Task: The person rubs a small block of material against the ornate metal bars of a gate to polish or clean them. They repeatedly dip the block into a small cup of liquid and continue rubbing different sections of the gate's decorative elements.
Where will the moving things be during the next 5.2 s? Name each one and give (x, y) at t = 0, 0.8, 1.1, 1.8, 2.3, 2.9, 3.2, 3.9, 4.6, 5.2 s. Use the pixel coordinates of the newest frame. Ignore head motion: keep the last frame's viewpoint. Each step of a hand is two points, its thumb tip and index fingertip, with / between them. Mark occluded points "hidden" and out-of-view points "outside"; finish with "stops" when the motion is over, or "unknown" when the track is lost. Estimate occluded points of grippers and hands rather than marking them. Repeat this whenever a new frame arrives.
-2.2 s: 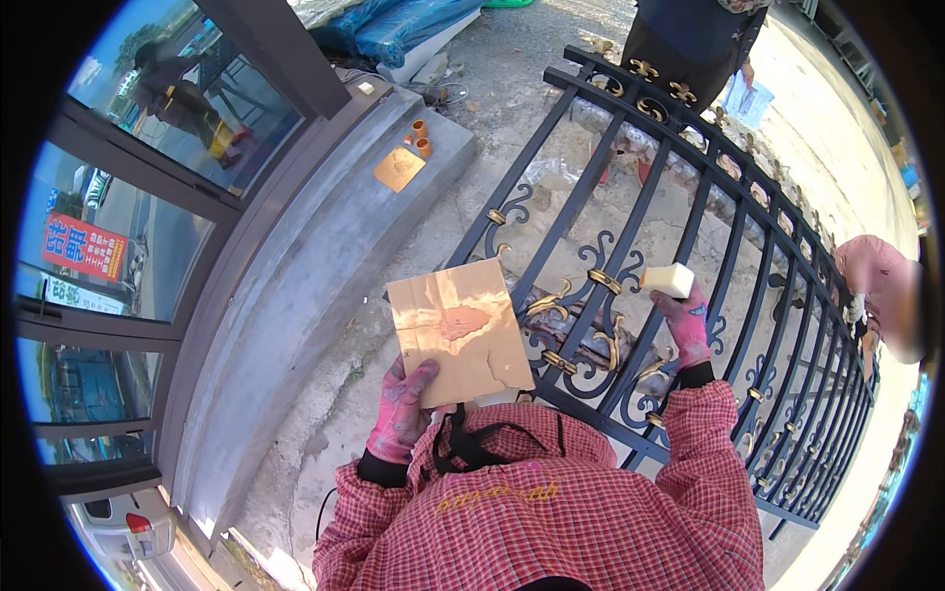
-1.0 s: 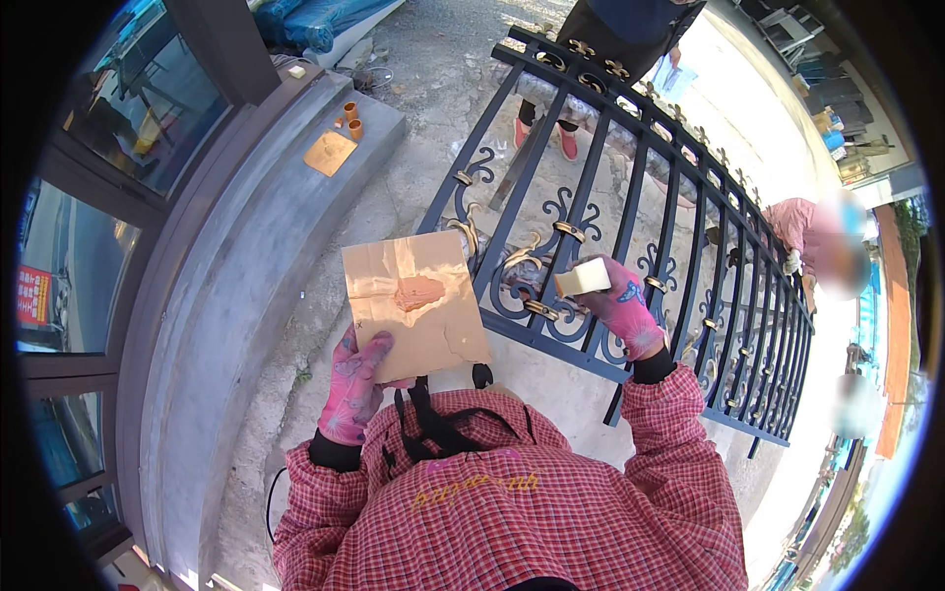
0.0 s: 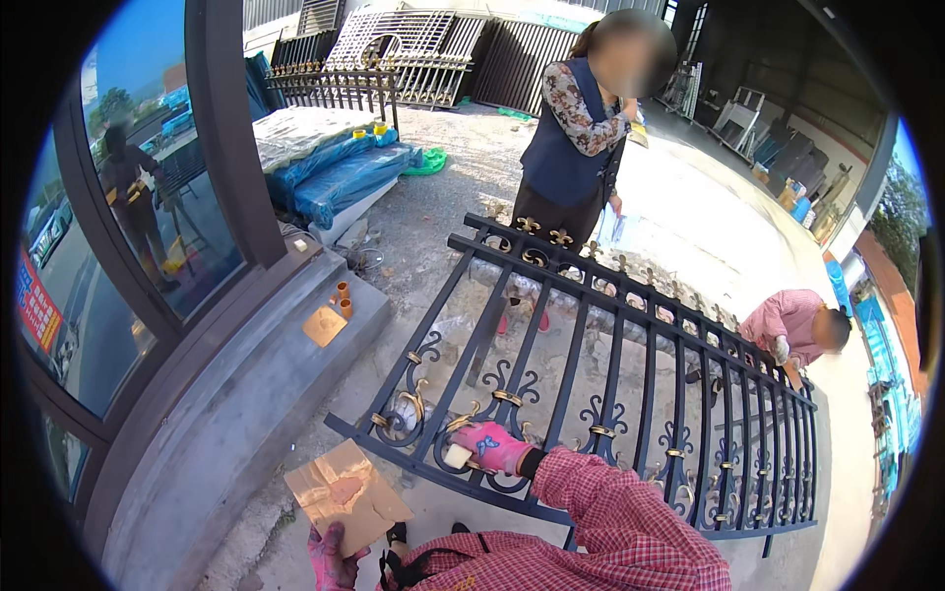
cardboard palette with gold paint: (347, 495) (360, 490) (352, 501) (360, 499) (388, 489) (384, 449) (380, 444) (373, 414) (398, 381) (409, 373)
white sponge block: (458, 455) (493, 434) (476, 447) (482, 457) (486, 427) (421, 433) (415, 431) (539, 480) (515, 471) (509, 487)
left hand: (336, 524)/(329, 508) (345, 520)/(345, 508) (339, 530)/(337, 517) (348, 526)/(345, 513) (377, 517)/(374, 502) (362, 470)/(369, 457) (353, 459)/(365, 449) (343, 427)/(352, 417) (371, 385)/(375, 379) (379, 373)/(385, 368)
right hand: (468, 458)/(459, 444) (499, 449)/(490, 427) (485, 453)/(475, 438) (490, 457)/(478, 443) (475, 450)/(477, 423) (420, 451)/(428, 425) (414, 452)/(424, 427) (519, 484)/(538, 474) (496, 479)/(519, 477) (491, 488)/(512, 492)

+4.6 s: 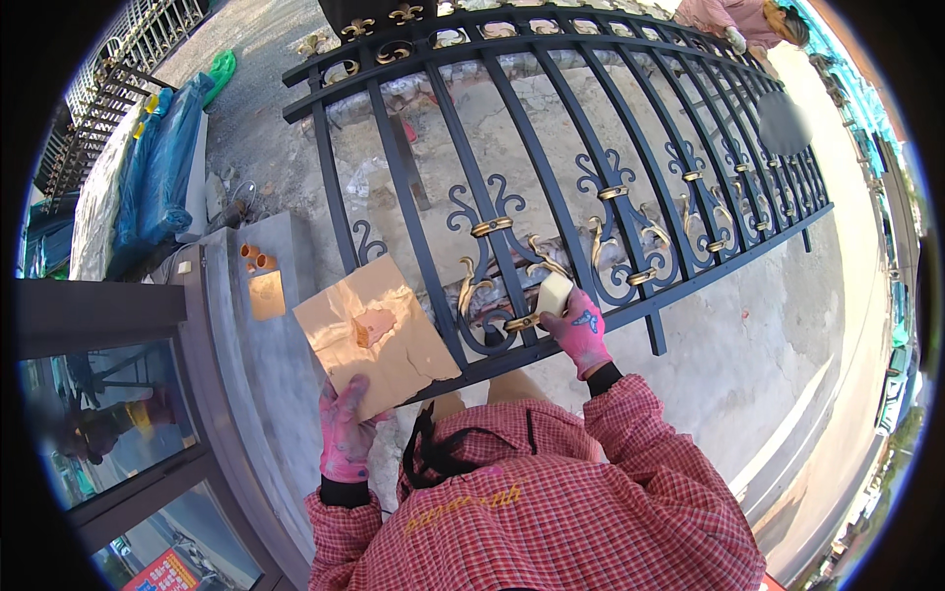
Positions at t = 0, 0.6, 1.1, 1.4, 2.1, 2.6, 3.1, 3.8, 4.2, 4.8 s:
cardboard palette with gold paint: (375, 335) (376, 314) (383, 309) (385, 308) (389, 317) (391, 323) (436, 334) (594, 309) (604, 297) (542, 269)
white sponge block: (554, 294) (559, 313) (563, 307) (565, 307) (562, 305) (561, 306) (588, 345) (670, 287) (656, 280) (645, 270)
left hand: (358, 377)/(354, 355) (351, 352)/(350, 331) (355, 344)/(355, 323) (356, 344)/(355, 324) (361, 353)/(360, 331) (364, 358)/(361, 335) (407, 366)/(406, 343) (574, 338)/(566, 320) (580, 320)/(574, 303) (526, 297)/(515, 289)
right hand: (542, 317)/(561, 296) (545, 328)/(565, 315) (546, 328)/(567, 318) (548, 326)/(567, 315) (553, 323)/(573, 313) (544, 326)/(564, 314) (572, 357)/(592, 334) (659, 309)/(671, 277) (664, 295)/(677, 266) (637, 288)/(654, 276)

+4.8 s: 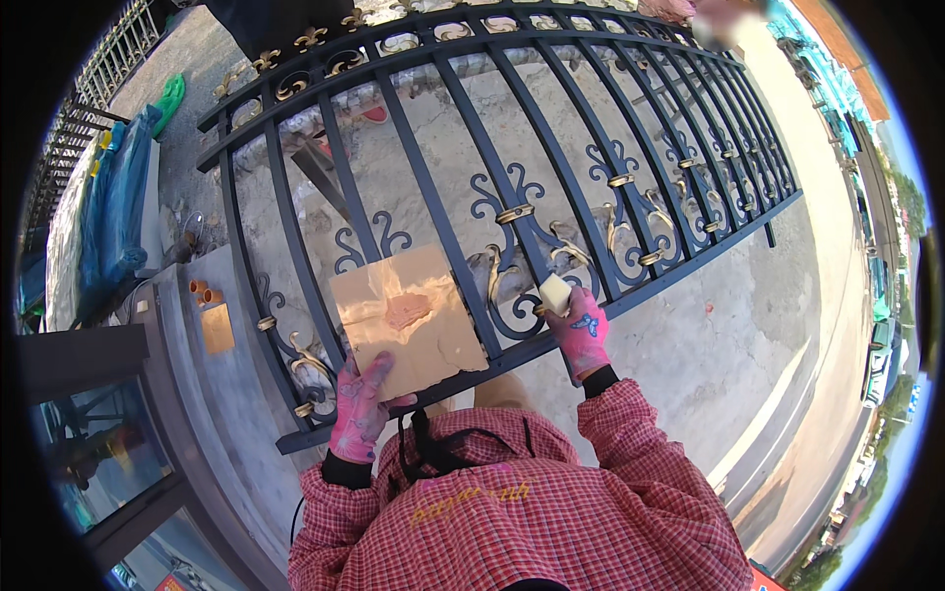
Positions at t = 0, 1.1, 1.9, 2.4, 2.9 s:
cardboard palette with gold paint: (408, 321) (396, 322) (410, 303) (419, 297) (425, 292)
white sponge block: (555, 294) (558, 294) (583, 282) (581, 294) (580, 296)
left hand: (385, 355)/(385, 341) (373, 353)/(374, 338) (387, 335)/(385, 322) (394, 330)/(388, 314) (402, 323)/(395, 310)
right hand: (546, 315)/(566, 300) (555, 309)/(574, 294) (570, 301)/(584, 282) (574, 309)/(587, 295) (573, 311)/(586, 298)

